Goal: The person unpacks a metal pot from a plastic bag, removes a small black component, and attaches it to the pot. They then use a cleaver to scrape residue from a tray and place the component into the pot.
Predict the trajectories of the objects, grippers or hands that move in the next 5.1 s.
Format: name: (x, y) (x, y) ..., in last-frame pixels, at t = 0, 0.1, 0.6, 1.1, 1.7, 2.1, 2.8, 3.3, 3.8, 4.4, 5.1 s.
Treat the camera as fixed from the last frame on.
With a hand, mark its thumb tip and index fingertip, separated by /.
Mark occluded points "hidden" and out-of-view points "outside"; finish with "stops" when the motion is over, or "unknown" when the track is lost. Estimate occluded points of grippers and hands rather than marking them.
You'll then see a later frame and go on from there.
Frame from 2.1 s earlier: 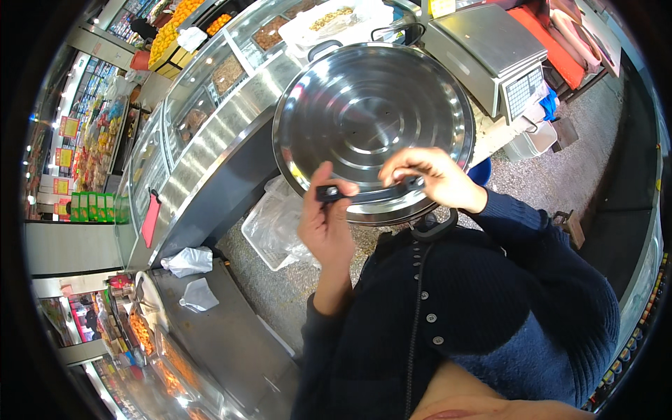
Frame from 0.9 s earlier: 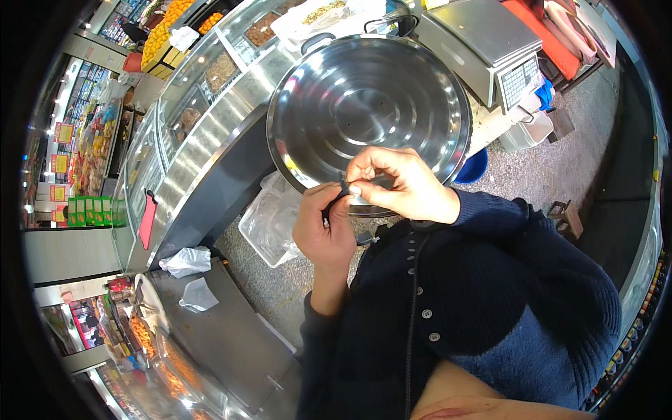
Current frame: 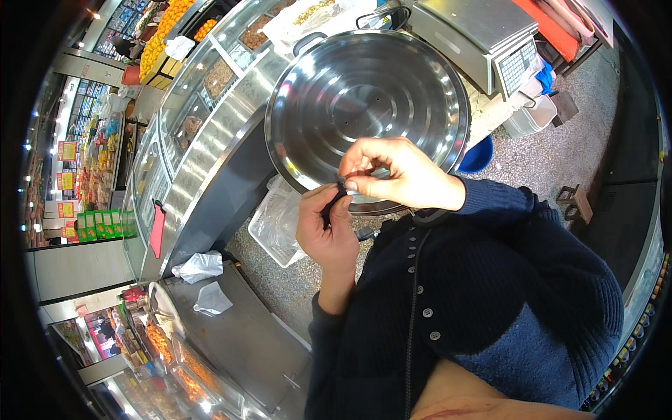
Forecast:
black plastic lid handle: (331, 204) (331, 201) (334, 193) (342, 188) (341, 187) (341, 185) (344, 179) (347, 172) (346, 170) (343, 166) (339, 165)
left hand: (345, 196)/(333, 193) (346, 193)/(334, 189) (349, 185)/(338, 180) (354, 178)/(346, 174) (353, 178)/(347, 174) (352, 176)/(347, 173) (354, 172)/(348, 168) (355, 164)/(350, 158) (355, 163)/(352, 158) (353, 159)/(350, 153) (347, 157)/(343, 151)
right hand: (350, 182)/(352, 176) (349, 183)/(353, 178) (350, 178)/(352, 177) (358, 165)/(356, 169) (361, 158)/(363, 169) (359, 160)/(357, 168) (362, 156)/(361, 148) (367, 154)/(364, 143) (368, 138)/(362, 148) (369, 141)/(362, 147) (364, 142)/(359, 146)

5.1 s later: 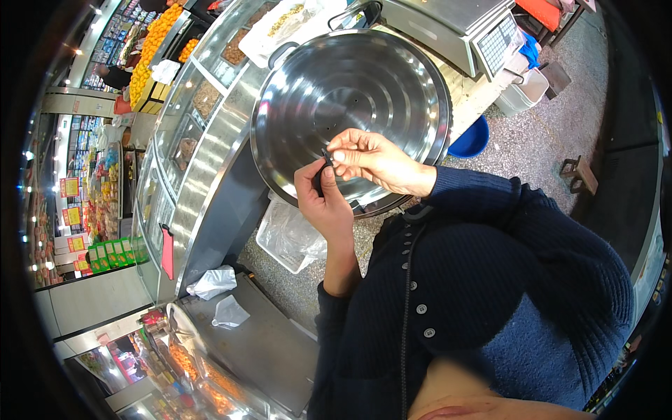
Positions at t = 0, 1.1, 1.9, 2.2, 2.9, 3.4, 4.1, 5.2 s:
black plastic lid handle: (318, 176) (319, 174) (321, 173) (323, 172) (322, 170) (321, 173) (343, 161) (320, 184)
left hand: (325, 167)/(322, 162) (327, 164)/(326, 160) (329, 163)/(327, 159) (331, 163)/(328, 158) (330, 161)/(329, 157) (330, 164)/(329, 159) (351, 156)/(347, 154) (301, 165)/(312, 165)
right hand: (339, 151)/(336, 155) (335, 156)/(339, 161) (341, 154)/(341, 151) (341, 153)/(338, 152) (341, 152)/(340, 155) (343, 149)/(334, 146) (364, 143)/(355, 147) (481, 55)/(470, 52)

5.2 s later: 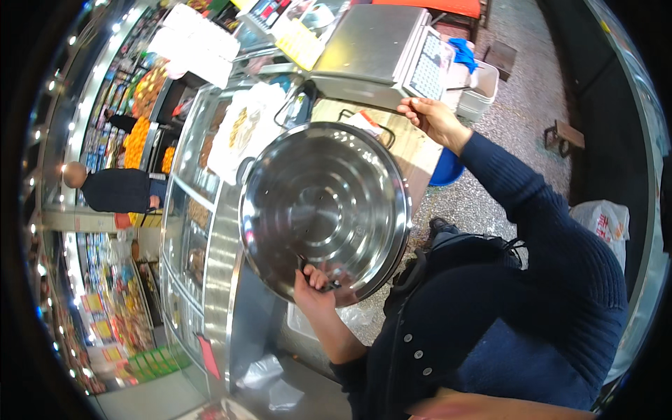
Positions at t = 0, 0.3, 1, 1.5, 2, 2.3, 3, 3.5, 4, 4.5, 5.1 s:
black plastic lid handle: (315, 280) (323, 282) (339, 274) (337, 265) (338, 259) (338, 255) (309, 251) (311, 284) (305, 304) (324, 291) (283, 325)
left hand: (294, 269)/(303, 267) (300, 274)/(301, 260) (319, 271)/(318, 260) (318, 262)/(316, 251) (321, 258)/(318, 247) (324, 252)/(321, 241) (283, 247)/(294, 247) (285, 270)/(287, 253) (281, 313)/(264, 301) (320, 307)/(282, 311) (269, 337)/(259, 325)
right hand: (413, 100)/(402, 101) (375, 67)/(371, 67) (370, 51)/(364, 47) (375, 52)/(368, 43) (367, 47)/(366, 48) (372, 54)/(372, 53) (368, 217)/(344, 207) (355, 285)/(346, 276) (344, 294)/(349, 286) (354, 289)/(345, 291) (309, 322)/(294, 307)

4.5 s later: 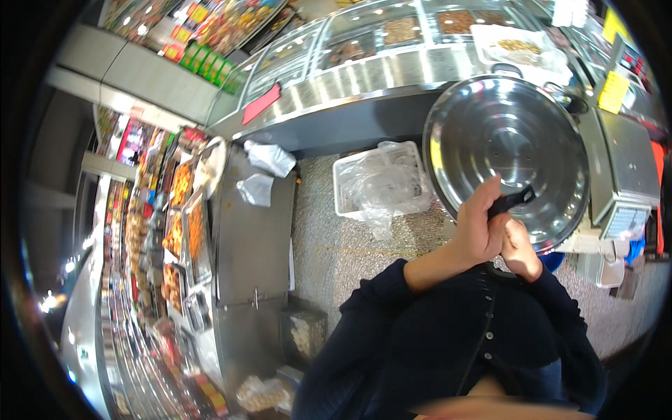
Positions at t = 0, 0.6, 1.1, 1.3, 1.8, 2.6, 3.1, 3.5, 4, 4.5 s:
black plastic lid handle: (502, 205) (455, 176) (454, 320) (420, 336) (377, 351) (373, 345) (353, 341) (340, 322) (338, 320) (325, 326)
left hand: (505, 211)/(492, 174) (434, 165)/(435, 147) (400, 339)/(429, 297) (367, 352)/(395, 318) (339, 365)/(354, 342) (336, 359)/(358, 334) (347, 358)/(371, 338) (336, 352)/(382, 329) (324, 352)/(383, 327) (352, 350)/(389, 332)
right hand: (495, 230)/(486, 221) (470, 203)/(482, 182) (494, 354)/(490, 361) (446, 380)/(452, 383) (397, 392)/(402, 393) (409, 369)/(401, 370) (430, 370)/(409, 385) (425, 369)/(402, 385) (411, 358)/(388, 387) (426, 366)/(407, 384)

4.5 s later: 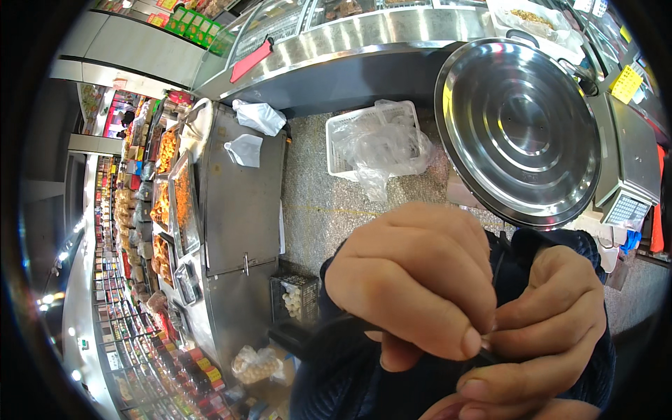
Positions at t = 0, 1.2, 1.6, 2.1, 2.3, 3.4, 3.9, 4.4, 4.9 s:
black plastic lid handle: (352, 329) (403, 133) (328, 142) (352, 248) (337, 293) (221, 304) (214, 300) (232, 354) (288, 396)
large steel tray with orange crumbs: (185, 202) (185, 202) (185, 202) (185, 202) (185, 202) (182, 216) (185, 218) (169, 273) (197, 329)
small empty steel tray: (187, 283) (187, 283) (187, 283) (187, 283) (187, 283) (187, 283) (185, 284) (196, 341) (244, 401)
left hand: (412, 375)/(461, 341) (433, 147)/(425, 127) (338, 173)/(355, 148) (339, 270)/(331, 256) (312, 311)/(308, 294) (212, 302)/(213, 299) (207, 294)/(207, 291) (226, 357)/(228, 355) (285, 406)/(287, 403)
right hand: (474, 364)/(457, 391) (474, 143)/(473, 135) (398, 178)/(405, 169) (350, 252)/(352, 259) (336, 281)/(337, 289) (202, 216)/(209, 216) (211, 210)/(211, 206) (178, 241)/(179, 242) (216, 314)/(217, 314)

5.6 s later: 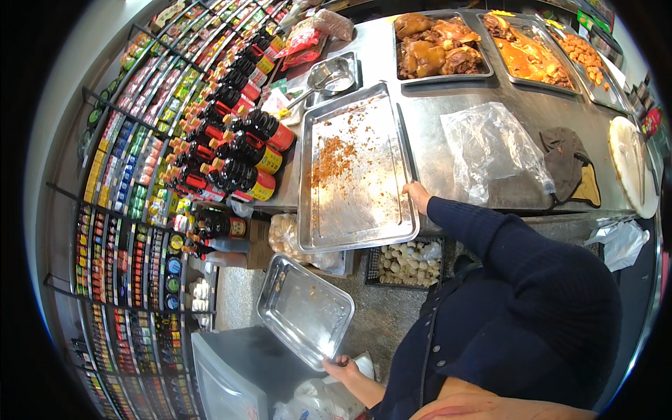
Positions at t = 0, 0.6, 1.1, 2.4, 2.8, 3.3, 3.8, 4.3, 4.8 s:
black plastic lid handle: (340, 362) (338, 349) (313, 319) (356, 234) (477, 271) (541, 325) (548, 407) (553, 418) (593, 349)
large steel tray with orange crumbs: (355, 170) (370, 160) (379, 160) (420, 145) stops
small empty steel tray: (304, 311) (310, 293) (297, 260) (321, 190) (321, 190) (321, 190) hidden hidden hidden
left hand: (322, 357)/(327, 357) (320, 344)/(326, 347) (298, 309)/(304, 312) (342, 220)/(356, 224) (475, 253)/(480, 261) (551, 317)/(563, 298) (544, 409)/(546, 401) (545, 419)/(551, 417) (593, 349)/(588, 354)
right hand: (401, 190)/(399, 188) (425, 160)/(433, 152) (417, 199)/(413, 200) (488, 185)/(494, 175) (475, 282)/(478, 280) (531, 333)/(527, 335) (545, 417)/(539, 414) outside (595, 354)/(590, 355)

